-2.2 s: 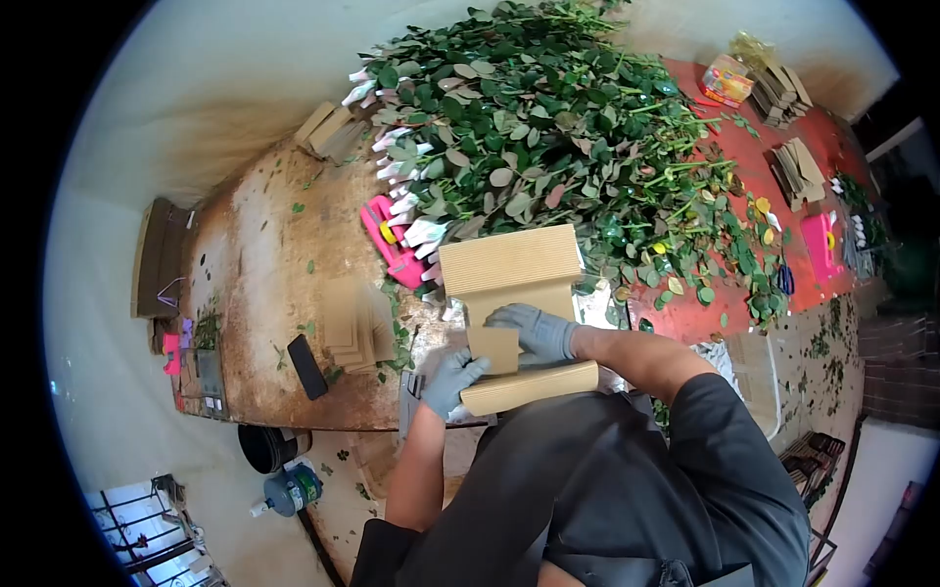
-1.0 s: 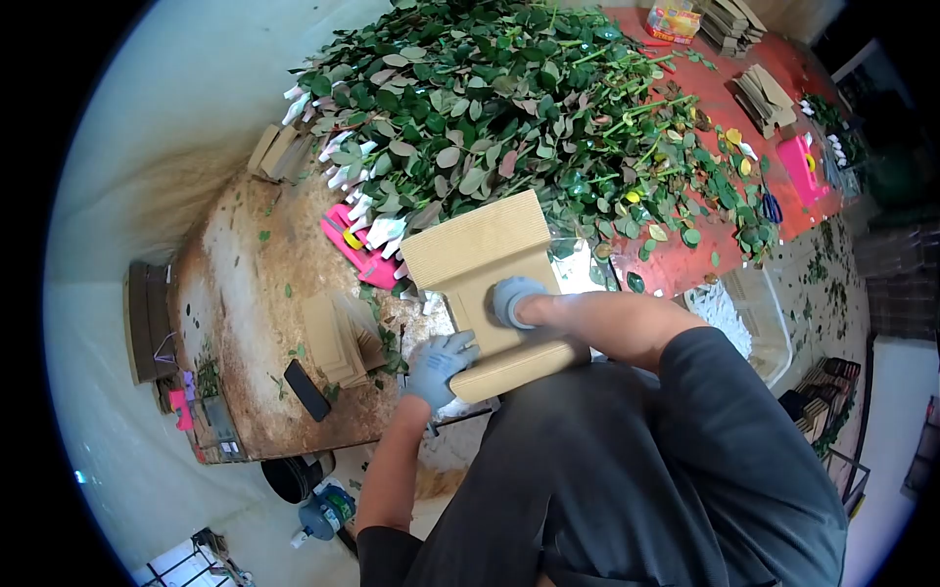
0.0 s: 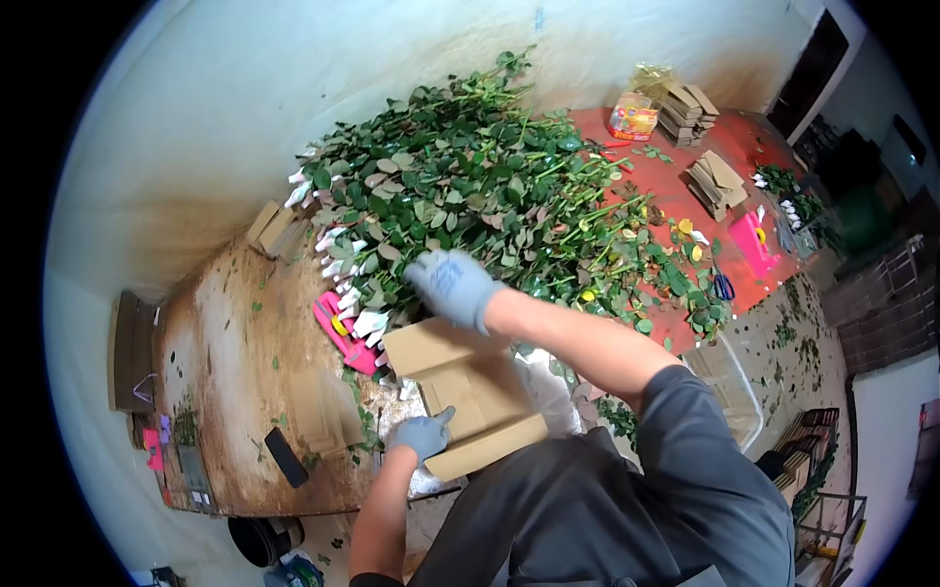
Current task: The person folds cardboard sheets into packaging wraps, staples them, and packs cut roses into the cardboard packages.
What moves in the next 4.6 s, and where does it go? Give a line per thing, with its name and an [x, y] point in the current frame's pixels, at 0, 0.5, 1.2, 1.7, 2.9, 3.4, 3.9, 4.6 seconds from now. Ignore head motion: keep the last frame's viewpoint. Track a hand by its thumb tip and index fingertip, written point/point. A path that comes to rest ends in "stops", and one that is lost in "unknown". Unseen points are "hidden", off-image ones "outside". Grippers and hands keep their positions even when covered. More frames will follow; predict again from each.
long-stemmed rose: hidden [419, 235] [401, 328] [478, 395] [477, 424] [481, 426] [476, 429] [485, 414]
white rosebud sleeve: hidden [331, 270] [317, 407] [439, 403] [457, 433] [457, 434] hidden hidden
left hand: [444, 431]/[449, 412] [447, 433]/[450, 411] [446, 433]/[451, 409] [445, 432]/[450, 413] [418, 431]/[412, 430] [450, 438]/[437, 438] [387, 485]/[377, 473] [479, 457]/[473, 441]
right hand: [426, 292]/[419, 280] [460, 205]/[453, 197] [458, 254]/[447, 246] [527, 378]/[525, 372] [474, 423]/[457, 415] [474, 422]/[458, 414] [469, 429]/[460, 426] [436, 376]/[420, 369]

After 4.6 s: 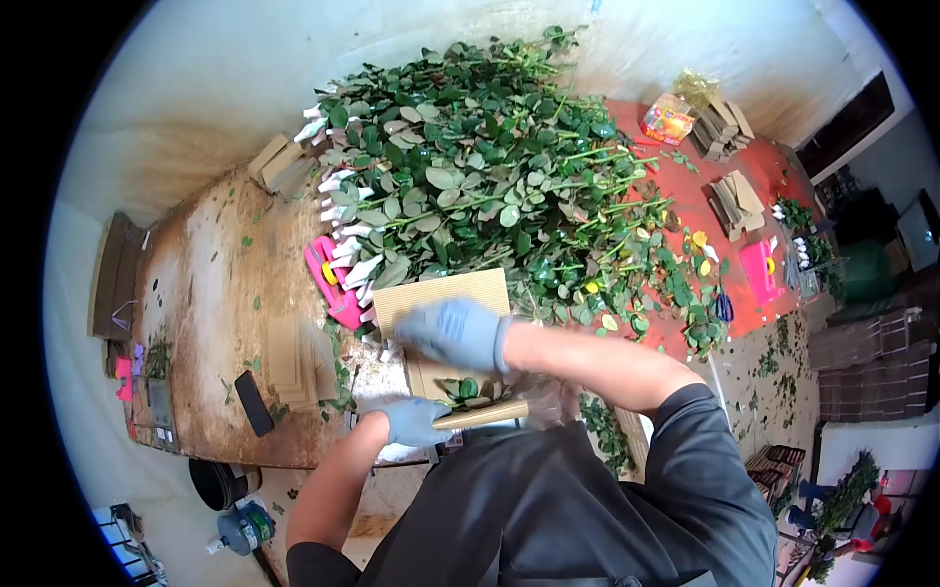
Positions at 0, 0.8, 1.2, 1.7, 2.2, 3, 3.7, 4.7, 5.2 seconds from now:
long-stemmed rose: hidden [422, 238] [513, 212] [483, 368] [462, 374] [459, 386] [457, 390] [466, 387] [466, 387]
long-stemmed rose: hidden hidden hidden hidden hidden hidden hidden [499, 223] [502, 139]
white rosebud sleeve: hidden [280, 257] [387, 196] [429, 369] [423, 376] [424, 392] hidden hidden hidden
left hand: [456, 436]/[451, 418] [453, 440]/[448, 417] [453, 442]/[449, 410] [452, 440]/[440, 415] [451, 441]/[443, 413] [400, 402]/[396, 394] [450, 448]/[450, 405] [454, 440]/[446, 396] [456, 440]/[451, 403]
right hand: [427, 346]/[411, 335] [528, 232]/[510, 215] [552, 227]/[547, 214] [537, 356]/[528, 345] [452, 381]/[435, 367] [460, 388]/[438, 375] [452, 391]/[437, 381] [531, 235]/[525, 219] [543, 135]/[529, 121]

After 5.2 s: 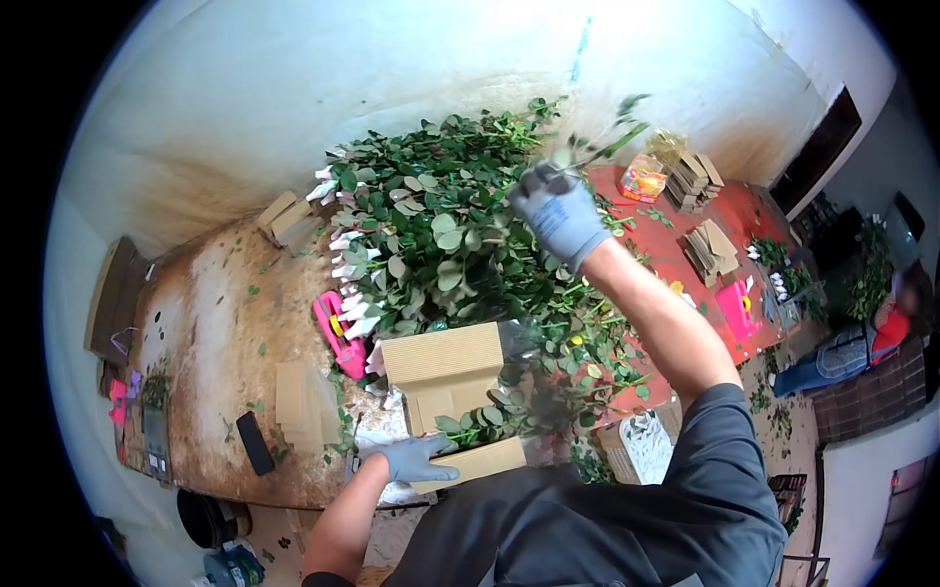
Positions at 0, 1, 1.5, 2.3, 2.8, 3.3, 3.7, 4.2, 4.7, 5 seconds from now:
long-stemmed rose: [496, 210] [459, 392] [457, 411] [450, 420] [466, 414] stops
long-stemmed rose: hidden hidden hidden hidden hidden [427, 297] [436, 217] [436, 341] [452, 395] [474, 404]
white rosebud sleeve: hidden [420, 395] [433, 412] [351, 406] hidden hidden hidden hidden hidden hidden
white rosebud sleeve: hidden hidden hidden hidden hidden hidden [360, 180] [365, 389] [393, 419] [429, 412]
left hand: [457, 477]/[450, 446] [460, 475]/[453, 441] [454, 472]/[452, 440] [365, 427]/[360, 422] [443, 449]/[441, 437] [445, 451]/[442, 436] [443, 450]/[437, 438] [435, 448]/[438, 436] [427, 456]/[427, 443] [441, 446]/[441, 435]
right hand: [529, 205]/[517, 194] [485, 410]/[479, 405] [455, 421]/[438, 411] [452, 423]/[433, 415] [421, 391]/[407, 378] [440, 303]/[445, 304] [461, 221]/[457, 213] [474, 324]/[467, 316] [497, 388]/[500, 385] [509, 398]/[511, 394]

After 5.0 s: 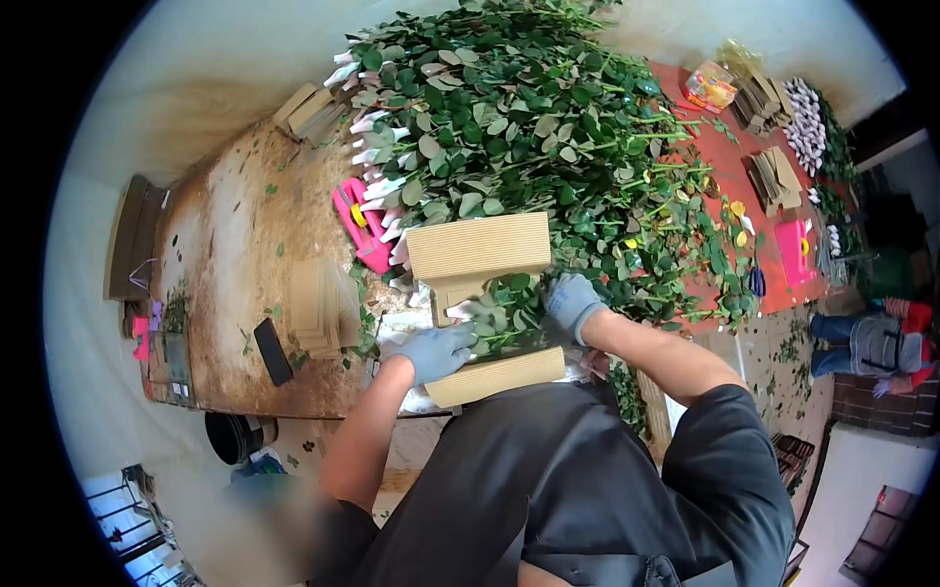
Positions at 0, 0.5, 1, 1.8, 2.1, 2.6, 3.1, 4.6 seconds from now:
long-stemmed rose: [510, 304] [497, 304] [493, 300] [487, 311] [531, 309] [511, 299] stops
left hand: [470, 353]/[470, 339] [469, 355]/[469, 341] [451, 317]/[449, 306] [456, 349]/[460, 327] [461, 350]/[469, 324] [458, 350]/[468, 322] [471, 355]/[470, 327] [466, 352]/[468, 327]
right hand: [551, 302]/[552, 297] [474, 308]/[473, 301] [477, 312]/[463, 298] [471, 312]/[463, 305] [501, 306]/[496, 300] [571, 289]/[571, 283] [540, 162]/[530, 147] [475, 304]/[477, 294]

